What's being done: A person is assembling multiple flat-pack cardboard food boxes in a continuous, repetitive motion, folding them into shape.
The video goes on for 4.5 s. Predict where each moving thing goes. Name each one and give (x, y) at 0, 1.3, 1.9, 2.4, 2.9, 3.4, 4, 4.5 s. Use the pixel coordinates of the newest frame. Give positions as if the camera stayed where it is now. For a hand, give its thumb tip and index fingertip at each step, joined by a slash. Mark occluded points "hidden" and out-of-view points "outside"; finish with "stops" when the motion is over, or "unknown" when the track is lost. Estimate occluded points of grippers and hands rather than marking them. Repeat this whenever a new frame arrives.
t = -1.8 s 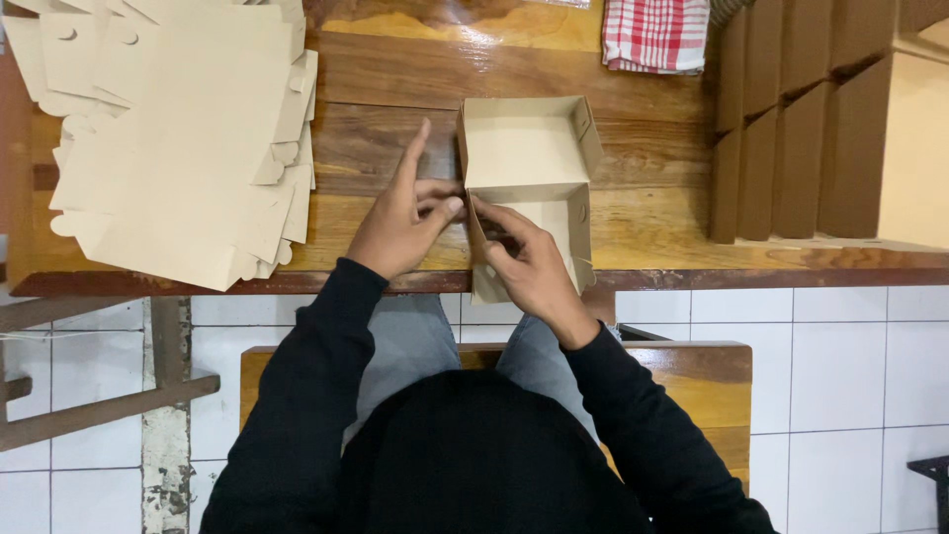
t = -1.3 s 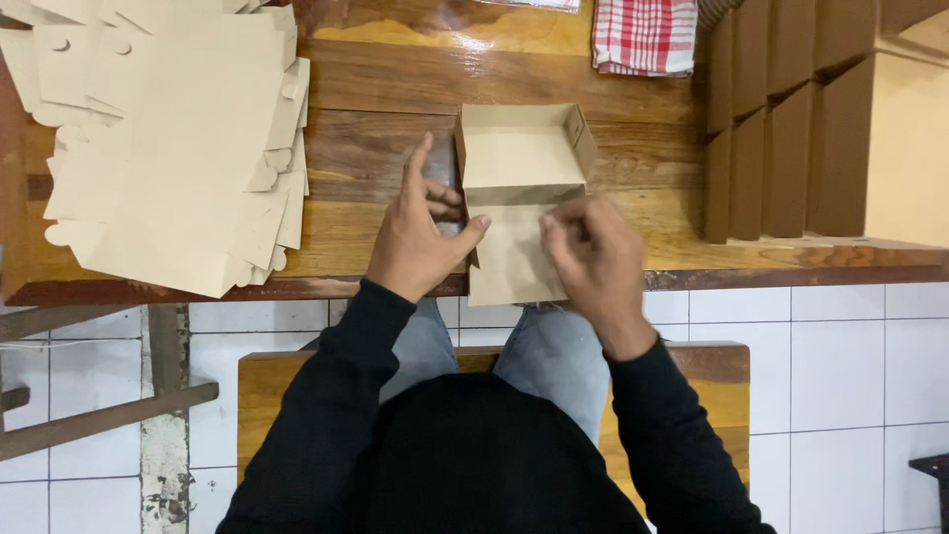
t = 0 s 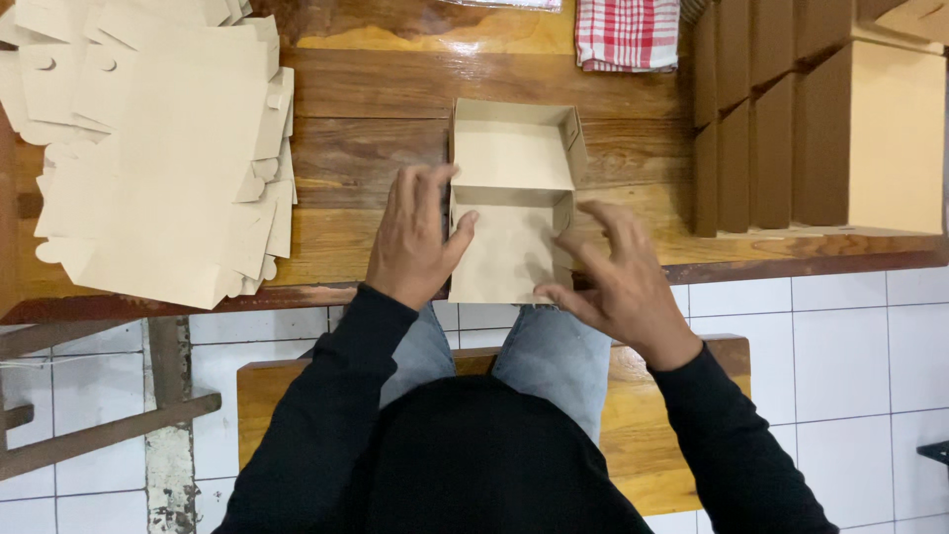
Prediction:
brown cardboard food box: (515, 194) (515, 190) (516, 187) (510, 175) (512, 162) (508, 160) stops
left hand: (469, 218)/(456, 167) (459, 275)/(470, 261) (450, 266)/(469, 260) (548, 295)/(532, 269) (503, 256)/(507, 229) (489, 241)/(490, 204) (493, 230)/(479, 205) (484, 234)/(475, 187)
right hand: (541, 285)/(556, 236) (567, 283)/(559, 259) (579, 262)/(563, 255) (548, 264)/(552, 276) (534, 240)/(520, 242) (524, 228)/(511, 227) (515, 222)/(506, 218) (507, 220)/(497, 218)

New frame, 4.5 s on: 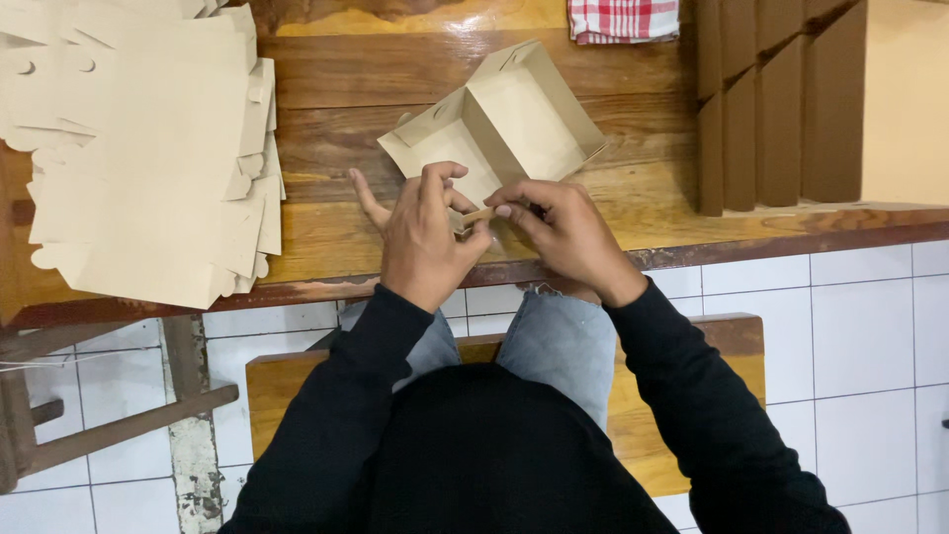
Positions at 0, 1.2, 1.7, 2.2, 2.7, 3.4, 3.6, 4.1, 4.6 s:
brown cardboard food box: (494, 138) (505, 137) (505, 146) (489, 140) (472, 128) (463, 127) stops
left hand: (476, 225)/(463, 176) (492, 226)/(496, 160) (416, 169)/(397, 128) (472, 227)/(421, 177) (481, 208)/(485, 202) (487, 195)/(491, 202) (489, 195)/(495, 199) (495, 197)/(504, 201) (504, 222)/(515, 205)
right hand: (498, 209)/(487, 207) (503, 216)/(494, 214) (521, 248)/(513, 238) (477, 257)/(479, 224) (524, 231)/(517, 230) (524, 222)/(542, 178) (524, 214)/(548, 182) (528, 209)/(551, 189) (529, 217)/(551, 174)

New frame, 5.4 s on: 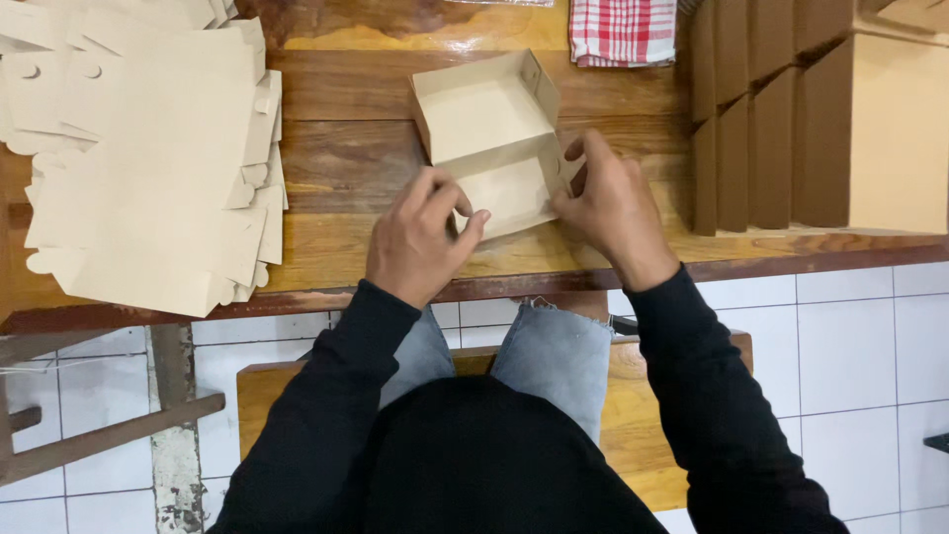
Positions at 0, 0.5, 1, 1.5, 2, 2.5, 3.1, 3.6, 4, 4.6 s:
brown cardboard food box: (492, 147) (496, 148) (496, 143) (500, 142) (495, 142) (497, 143) (500, 188) stops
left hand: (481, 220)/(458, 220) (433, 205)/(416, 141) (440, 170)/(406, 107) (484, 145)/(390, 79) (428, 70)/(434, 75) (444, 81)/(424, 54) (419, 201)/(458, 174) (443, 244)/(468, 196) (451, 244)/(464, 192) (463, 238)/(455, 179)
right hand: (560, 198)/(569, 161) (545, 209)/(563, 158) (540, 174)/(568, 147) (555, 178)/(565, 145) (591, 80)/(564, 94) (570, 108)/(575, 87) (571, 217)/(553, 158) (560, 232)/(554, 176) (563, 230)/(560, 178) (534, 180)/(561, 148)

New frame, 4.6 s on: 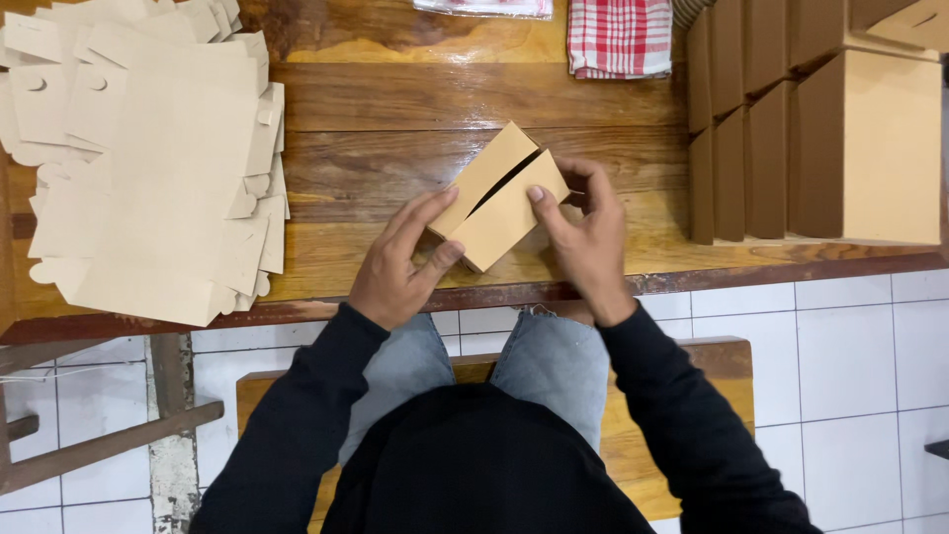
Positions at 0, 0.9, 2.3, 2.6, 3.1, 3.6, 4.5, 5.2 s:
brown cardboard food box: (500, 196) (498, 193) (489, 192) (486, 191) (489, 193) (493, 192) (493, 234) (499, 220)
left hand: (463, 249)/(456, 191) (469, 245)/(438, 179) (455, 241)/(459, 199) (467, 252)/(459, 237) (486, 209)/(467, 151) (479, 222)/(426, 148) (442, 205)/(444, 182) (443, 182)/(448, 159)
right hand: (533, 191)/(560, 159) (528, 187)/(552, 164) (534, 227)/(541, 181) (516, 250)/(532, 217) (503, 205)/(510, 146) (508, 226)/(575, 141) (551, 202)/(539, 182) (546, 210)/(560, 152)

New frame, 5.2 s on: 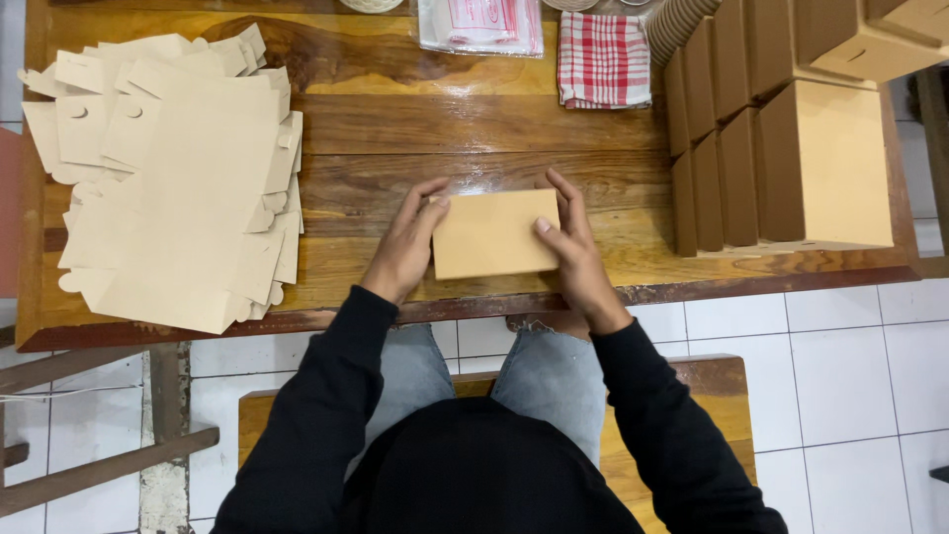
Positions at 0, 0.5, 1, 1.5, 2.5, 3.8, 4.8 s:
brown cardboard food box: (497, 233) (501, 220) (493, 223) (511, 223) (501, 243) (862, 158) (874, 157)
left hand: (446, 198)/(450, 179) (451, 196)/(442, 181) (389, 196)/(411, 162) (479, 257)/(441, 164) (407, 231)/(428, 178) (449, 246)/(453, 214) (461, 245)/(456, 215)
right hand: (540, 222)/(551, 171) (558, 200)/(548, 186) (586, 188)/(538, 191) (611, 180)/(540, 195) (533, 301)/(563, 230) (834, 203)/(947, 203) (530, 258)/(550, 210)

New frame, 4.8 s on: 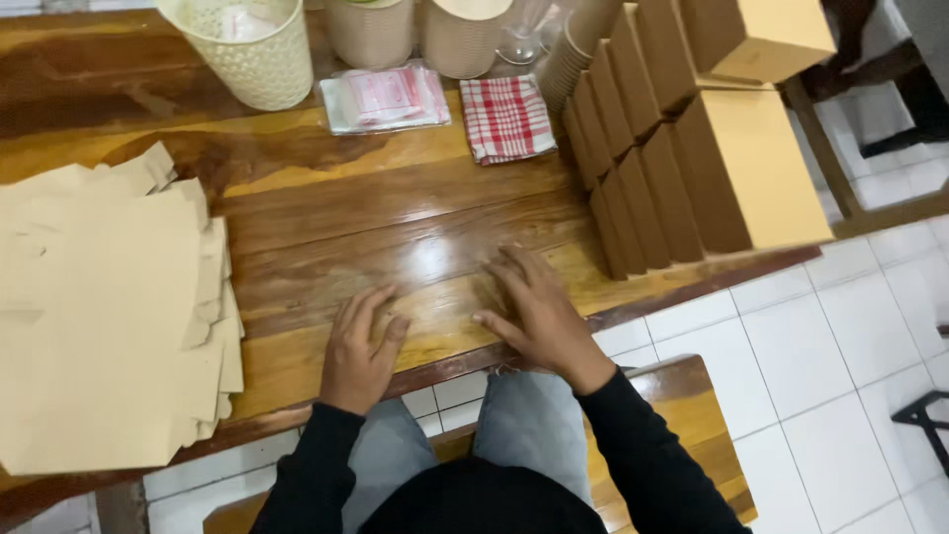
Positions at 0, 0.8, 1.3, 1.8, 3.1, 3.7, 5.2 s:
flat die-cut cardboard box blank: (96, 329) (96, 329) (84, 339) (47, 321) (400, 261) (405, 262) (408, 280)
left hand: (406, 319)/(396, 290) (128, 468)/(107, 409) (88, 471)/(94, 440) (67, 432)/(68, 414) (427, 336)/(400, 291) (393, 255)/(361, 216) (391, 263)/(346, 213)
right hand: (474, 318)/(483, 268) (424, 338)/(438, 278) (412, 344)/(426, 282) (419, 341)/(426, 282) (424, 326)/(429, 263) (406, 259)/(426, 196) (406, 274)/(421, 206)

